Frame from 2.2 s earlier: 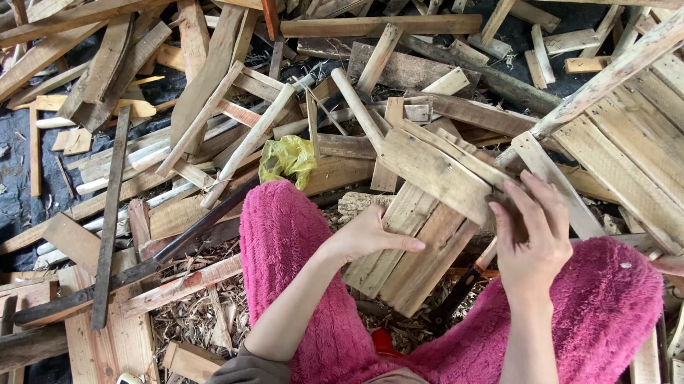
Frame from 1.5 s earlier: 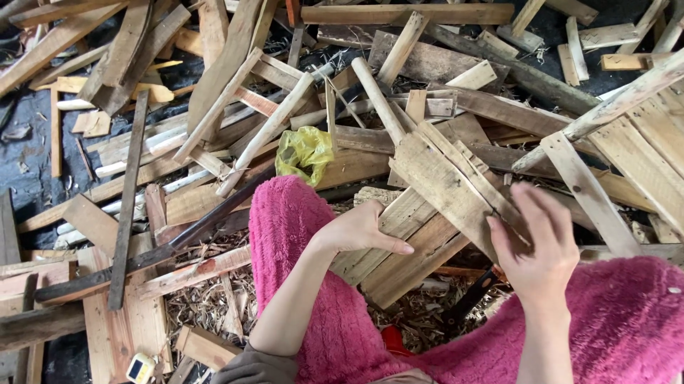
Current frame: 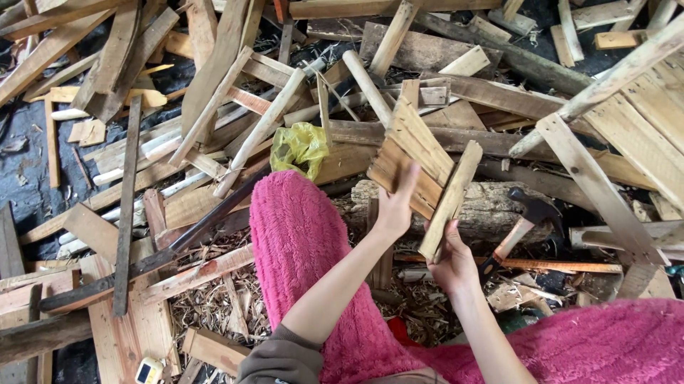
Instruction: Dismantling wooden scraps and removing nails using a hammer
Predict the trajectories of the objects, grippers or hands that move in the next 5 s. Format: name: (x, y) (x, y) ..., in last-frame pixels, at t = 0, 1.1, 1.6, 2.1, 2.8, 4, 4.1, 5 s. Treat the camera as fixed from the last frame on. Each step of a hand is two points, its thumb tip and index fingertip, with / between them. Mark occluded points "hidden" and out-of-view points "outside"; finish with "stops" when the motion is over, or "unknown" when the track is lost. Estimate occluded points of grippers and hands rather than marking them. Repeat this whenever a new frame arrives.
thin split wood strip: hidden (472, 207) (456, 216) (465, 220) (463, 218) (461, 215) (461, 215) (466, 203)
claw hammer: (510, 240) (510, 240) (502, 247) (504, 249) (492, 246) (497, 249) (503, 235) (489, 239)
left hand: (418, 175)/(411, 150) (406, 161)/(390, 180) (401, 162)/(387, 169) (403, 163)/(392, 170) (401, 157)/(398, 179) (409, 153)/(408, 171) (407, 156)/(406, 165) (409, 156)/(400, 166)
right hand: (457, 220)/(448, 219) (465, 214)/(467, 218) (484, 250)/(494, 259) (495, 251)/(498, 251) (486, 254)/(505, 218) (495, 254)/(509, 215) (501, 244)/(524, 210) (492, 231)/(492, 211)

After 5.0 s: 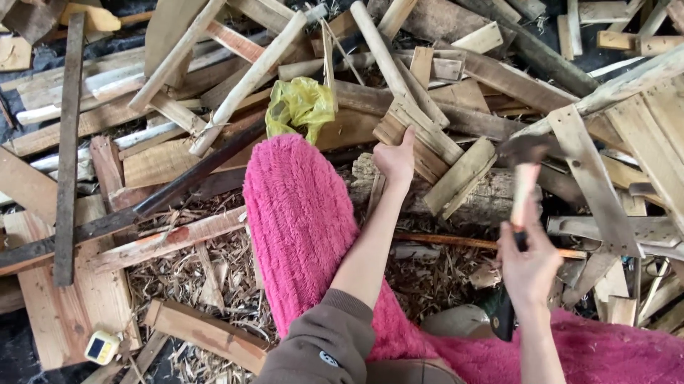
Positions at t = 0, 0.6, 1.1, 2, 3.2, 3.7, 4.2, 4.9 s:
brown wooden plank: (413, 149) (410, 151) (402, 154) (406, 132) (377, 142) (385, 148) (377, 144) (365, 141)
pale T-shaped nailed boards: (449, 155) (451, 155) (445, 156) (475, 146) (450, 142) (447, 154) (448, 134) (427, 137)
thin split wood strip: (468, 186) (466, 188) (460, 193) (492, 194) (490, 192) (463, 201) (492, 167) (467, 173)
claw hammer: (518, 229) (530, 230) (517, 248) (539, 268) stops
left hand: (417, 130)/(401, 140) (412, 130)/(396, 139) (406, 129)/(389, 135) (413, 99)/(396, 98) (368, 99)/(350, 101) (388, 117)/(373, 112) (368, 110)/(354, 111) (373, 115)/(341, 116)
right hand: (511, 218)/(514, 199) (514, 231)/(544, 207) (496, 240)/(526, 222) (448, 216)/(512, 194) (433, 235)/(505, 177) (430, 228)/(469, 200) (459, 212)/(430, 235) (430, 218)/(415, 241)

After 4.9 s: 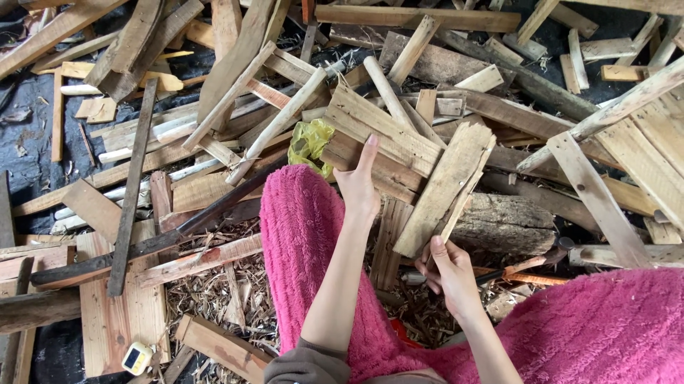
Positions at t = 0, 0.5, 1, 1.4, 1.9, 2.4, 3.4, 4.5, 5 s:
brown wooden plank: (374, 167) (374, 167) (339, 164) (375, 192) (391, 210) (395, 208) (399, 223) (385, 206) (374, 199)
pale T-shaped nailed boards: (430, 162) (422, 161) (394, 161) (415, 188) (428, 203) (433, 204) (429, 206) (432, 201) (435, 199)
thin split wood strip: (467, 192) (453, 197) (532, 186) (517, 195) (526, 193) stops
left hand: (376, 144)/(355, 148) (383, 144)/(375, 145) (337, 140)/(326, 130) (357, 145)/(360, 137) (379, 155)/(386, 153) (382, 150)/(385, 158) (367, 143)/(385, 148) (373, 145)/(383, 147) (361, 139)/(373, 138)
right hand: (437, 236)/(425, 260) (429, 249)/(458, 211) (547, 243)/(546, 217) (526, 229)/(537, 206) (488, 249)/(480, 220) (485, 239)/(478, 228) (476, 244)/(471, 238) (480, 248)/(479, 233) (480, 246)/(477, 231)

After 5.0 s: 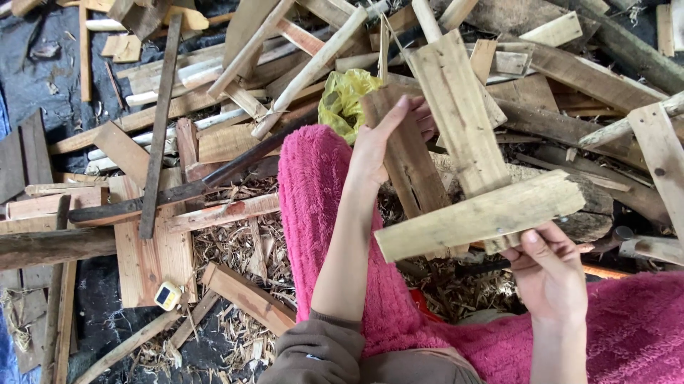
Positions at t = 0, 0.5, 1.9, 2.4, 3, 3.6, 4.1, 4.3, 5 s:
brown wooden plank: (411, 171) (402, 153) (423, 160) (439, 146) (515, 244) (489, 234) (488, 241) (494, 243) (489, 247)
pale T-shaped nailed boards: (483, 176) (518, 168) (516, 162) stops
left hand: (404, 101)/(417, 99) (368, 90)/(383, 85) (432, 103)/(441, 100) (442, 106)/(454, 106) (465, 182)/(484, 204) (520, 217)/(512, 254) (515, 219)/(505, 268) (522, 221)/(509, 267) (519, 222)/(504, 272)
right hand: (530, 234)/(529, 217) (508, 204)/(509, 197) (435, 223)/(420, 236) (475, 197)/(475, 199) (568, 190)/(573, 172) (549, 190)/(553, 163) (549, 187)/(549, 177) (556, 201)/(554, 181) (556, 202)/(545, 190)

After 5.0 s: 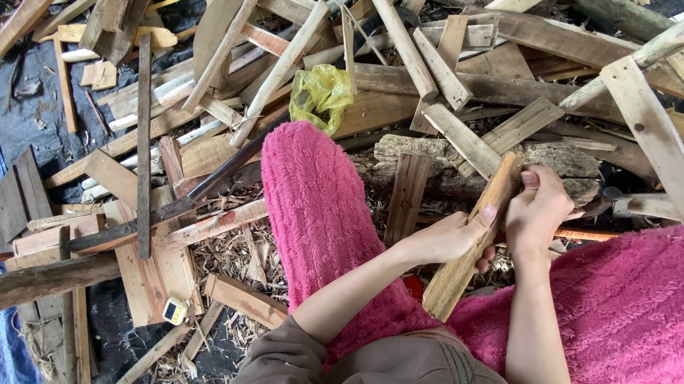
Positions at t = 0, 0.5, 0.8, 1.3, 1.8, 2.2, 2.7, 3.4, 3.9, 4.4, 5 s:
brown wooden plank: (471, 236) (456, 219) (456, 218) (460, 213) (457, 221) (455, 220) (457, 213) (461, 219) (461, 216) (468, 212) (463, 215)
left hand: (494, 209)/(488, 260) (466, 202)/(461, 239) (465, 207)/(473, 216) (469, 209)/(472, 183) (471, 195)/(473, 229) (468, 194)/(473, 223) (469, 196)/(468, 229) (469, 197)/(480, 229) (472, 202)/(473, 236) (479, 211)/(487, 187) (477, 200)/(483, 212)
right hand: (536, 181)/(524, 170) (506, 166)/(522, 178) (509, 172)/(514, 183) (507, 182)/(500, 187) (506, 178)/(507, 186) (517, 173)/(510, 182) (526, 172)/(529, 185) (530, 169)/(540, 183) (525, 174)/(530, 188) (536, 172)/(527, 192) (530, 169)/(523, 180)

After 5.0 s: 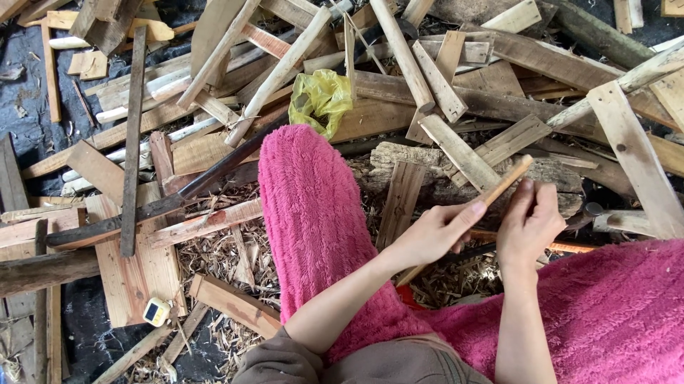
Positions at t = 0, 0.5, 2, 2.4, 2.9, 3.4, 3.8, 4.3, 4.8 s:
brown wooden plank: (465, 220) (470, 224) (438, 198) (456, 218) (463, 221) (481, 234) (474, 230) (464, 225) (455, 219)
left hand: (482, 206)/(484, 218) (482, 208)/(483, 237) (443, 174)/(454, 207) (463, 198)/(469, 233) (467, 200)/(486, 222) (486, 218)/(491, 260) (484, 217)/(479, 252) (475, 195)/(475, 242) (441, 184)/(486, 212)
right hand: (528, 180)/(520, 190) (537, 182)/(520, 199) (477, 191)/(469, 192) (510, 175)/(510, 173) (518, 179)/(521, 188) (561, 196)/(561, 192) (544, 177)/(542, 194) (550, 181)/(538, 204) (554, 187)/(557, 200)

